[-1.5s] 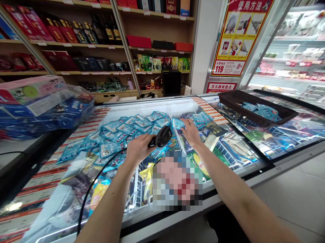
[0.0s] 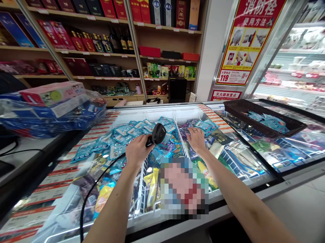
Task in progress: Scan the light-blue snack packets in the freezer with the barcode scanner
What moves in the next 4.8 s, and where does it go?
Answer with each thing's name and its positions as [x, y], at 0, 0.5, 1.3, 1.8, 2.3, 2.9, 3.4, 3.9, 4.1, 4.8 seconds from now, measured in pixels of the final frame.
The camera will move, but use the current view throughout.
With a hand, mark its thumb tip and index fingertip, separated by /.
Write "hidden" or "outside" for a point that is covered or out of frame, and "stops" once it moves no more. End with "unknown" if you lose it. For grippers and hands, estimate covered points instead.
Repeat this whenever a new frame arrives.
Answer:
black barcode scanner: [157, 135] [155, 135] [158, 137] [164, 140] [169, 142] [169, 143] [169, 143] [168, 142] [168, 142] [161, 136]
light-blue snack packet: [168, 126] [168, 127] [174, 130] [184, 130] [185, 130] [184, 132] [185, 131] [195, 126] [206, 127] [214, 138]
left hand: [153, 143]/[151, 137] [151, 142]/[149, 136] [154, 144]/[152, 137] [159, 147]/[158, 140] [162, 148]/[162, 140] [163, 149]/[163, 141] [163, 150]/[163, 142] [162, 148]/[162, 141] [162, 148]/[162, 141] [156, 144]/[154, 137]
right hand: [188, 134]/[188, 129] [171, 131]/[170, 122] [178, 132]/[182, 125] [188, 134]/[187, 130] [191, 132]/[189, 127] [192, 133]/[191, 126] [193, 132]/[192, 127] [202, 130]/[201, 128] [211, 130]/[211, 127] [193, 135]/[190, 130]

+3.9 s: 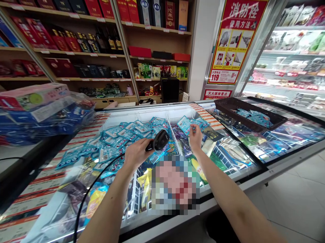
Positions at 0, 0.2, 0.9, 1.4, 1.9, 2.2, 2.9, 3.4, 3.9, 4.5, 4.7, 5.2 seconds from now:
black barcode scanner: [159, 141] [159, 141] [152, 136] [146, 135] [150, 137] [154, 140] [155, 140] [158, 142] [160, 143] [161, 144] [160, 142] [156, 138]
light-blue snack packet: [185, 125] [196, 124] [204, 135] [204, 135] [204, 135] [204, 135] [204, 135] [204, 135] [204, 135] [204, 135] [204, 135] hidden
light-blue snack packet: hidden hidden [162, 129] [160, 131] [167, 135] [170, 136] [172, 139] [174, 132] [178, 131] [178, 131] [178, 131] [198, 126]
left hand: [153, 148]/[153, 141] [154, 148]/[153, 141] [147, 144]/[145, 138] [143, 143]/[140, 137] [145, 145]/[144, 138] [149, 147]/[148, 140] [150, 148]/[149, 141] [152, 149]/[152, 142] [153, 150]/[154, 143] [155, 151]/[155, 143] [154, 149]/[154, 141] [152, 145]/[150, 139]
right hand: [192, 128]/[191, 126] [200, 128]/[201, 125] [184, 134]/[181, 128] [169, 135]/[161, 130] [168, 135]/[170, 129] [169, 138]/[172, 129] [177, 144]/[171, 134] [180, 132]/[180, 128] [183, 130]/[183, 127] [183, 130]/[184, 127] [185, 129]/[185, 126] [203, 128]/[205, 124]

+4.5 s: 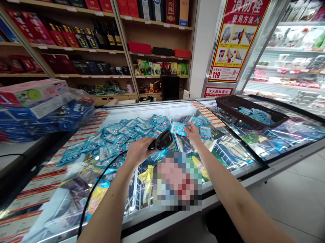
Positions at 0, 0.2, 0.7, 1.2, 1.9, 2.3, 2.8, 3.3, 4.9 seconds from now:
black barcode scanner: [162, 141] [161, 139] [157, 135] [154, 135] [146, 132] [152, 134] [159, 137] [163, 141] [165, 142]
light-blue snack packet: [179, 128] [180, 128] [199, 124] [203, 127] [201, 129] [201, 129] [201, 129] [201, 129] hidden
light-blue snack packet: hidden hidden hidden [162, 137] [159, 138] [170, 136] [177, 129] [178, 129] [180, 129]
left hand: [156, 148]/[156, 140] [155, 146]/[155, 138] [153, 143]/[151, 136] [149, 142]/[148, 133] [143, 140]/[140, 133] [147, 143]/[145, 135] [153, 145]/[153, 136] [157, 148]/[157, 140] [159, 149]/[158, 141]
right hand: [185, 127]/[185, 125] [186, 126]/[186, 123] [204, 125]/[206, 121] [197, 128]/[200, 123] [160, 146]/[159, 139] [170, 141]/[177, 131] [184, 130]/[185, 126] [185, 129]/[185, 124] [187, 128]/[186, 124]

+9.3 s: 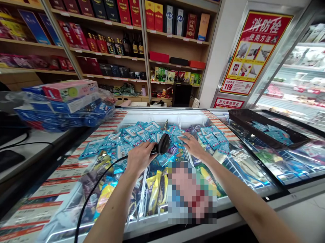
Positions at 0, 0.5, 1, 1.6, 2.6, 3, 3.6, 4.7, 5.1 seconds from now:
black barcode scanner: [162, 145] [172, 147] [181, 147] [179, 150] [181, 149] [176, 146] [171, 142] [172, 144] [172, 146]
light-blue snack packet: [178, 140] [193, 143] [197, 143] [197, 141] [198, 140] [220, 133] [221, 134] [222, 137] [222, 137]
light-blue snack packet: hidden hidden [180, 130] [180, 130] [180, 130] [180, 130] [180, 130] [188, 139] [189, 139]
left hand: [156, 152]/[156, 145] [166, 155]/[166, 146] [174, 152]/[175, 144] [171, 156]/[174, 147] [174, 155]/[175, 147] [170, 152]/[170, 145] [165, 149]/[164, 143] [166, 151]/[165, 144] [167, 152]/[166, 145]
right hand: [185, 144]/[180, 138] [203, 148]/[194, 144] [198, 148]/[198, 138] [201, 145]/[201, 134] [201, 144]/[200, 135] [220, 137]/[224, 130] [217, 137]/[216, 134] [192, 142]/[191, 134] [191, 146]/[190, 131]

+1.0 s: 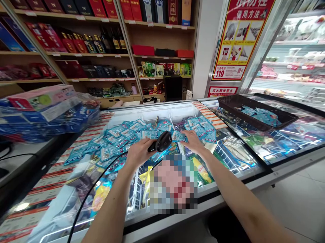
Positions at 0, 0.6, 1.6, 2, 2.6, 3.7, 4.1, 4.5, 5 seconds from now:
black barcode scanner: [162, 142] [160, 145] [162, 145] [157, 142] [151, 139] [152, 141] [153, 142] [154, 142] [159, 143]
light-blue snack packet: [179, 136] [179, 134] [178, 133] [201, 124] [202, 125] [203, 128] stops
light-blue snack packet: [165, 125] [165, 125] [165, 125] [165, 125] [165, 125] [173, 133] [174, 133] [181, 131] [181, 130]
left hand: [154, 149]/[156, 141] [152, 153]/[155, 144] [154, 152]/[156, 144] [150, 149]/[151, 142] [145, 147]/[145, 140] [146, 148]/[146, 142] [147, 149]/[147, 143] [148, 149]/[148, 142] [151, 150]/[152, 142]
right hand: [181, 141]/[181, 132] [182, 138]/[182, 127] [183, 137]/[181, 128] [202, 128]/[206, 120] [198, 128]/[199, 125] [175, 136]/[175, 128] [175, 140]/[174, 125] [184, 127]/[186, 128] [186, 132]/[187, 131]

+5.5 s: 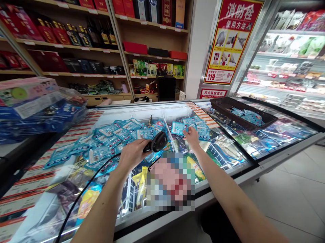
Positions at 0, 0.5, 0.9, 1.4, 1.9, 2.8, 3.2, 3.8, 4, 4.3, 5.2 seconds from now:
black barcode scanner: [157, 142] [158, 143] [159, 143] [160, 143] [161, 143] [156, 141] [153, 138] [147, 134] [146, 132] [146, 133] [150, 137]
light-blue snack packet: [179, 129] [178, 129] [178, 129] [178, 129] [179, 128] [188, 124] [190, 125] [188, 129] stops
light-blue snack packet: hidden hidden hidden hidden hidden hidden hidden [159, 129] [157, 133] [160, 136] [167, 137]
left hand: [151, 149]/[151, 142] [151, 150]/[152, 141] [152, 150]/[153, 142] [153, 150]/[154, 141] [154, 151]/[154, 142] [149, 148]/[149, 140] [147, 146]/[146, 139] [143, 143]/[141, 135] [142, 142]/[140, 134] [142, 143]/[139, 134] [145, 146]/[145, 138]
right hand: [184, 131]/[185, 131] [184, 130]/[185, 131] [184, 131]/[185, 131] [184, 131]/[185, 131] [184, 130]/[185, 131] [192, 129]/[197, 123] [190, 129]/[192, 124] [168, 138]/[166, 131] [157, 140]/[155, 133] [159, 141]/[162, 136] [167, 141]/[170, 132]

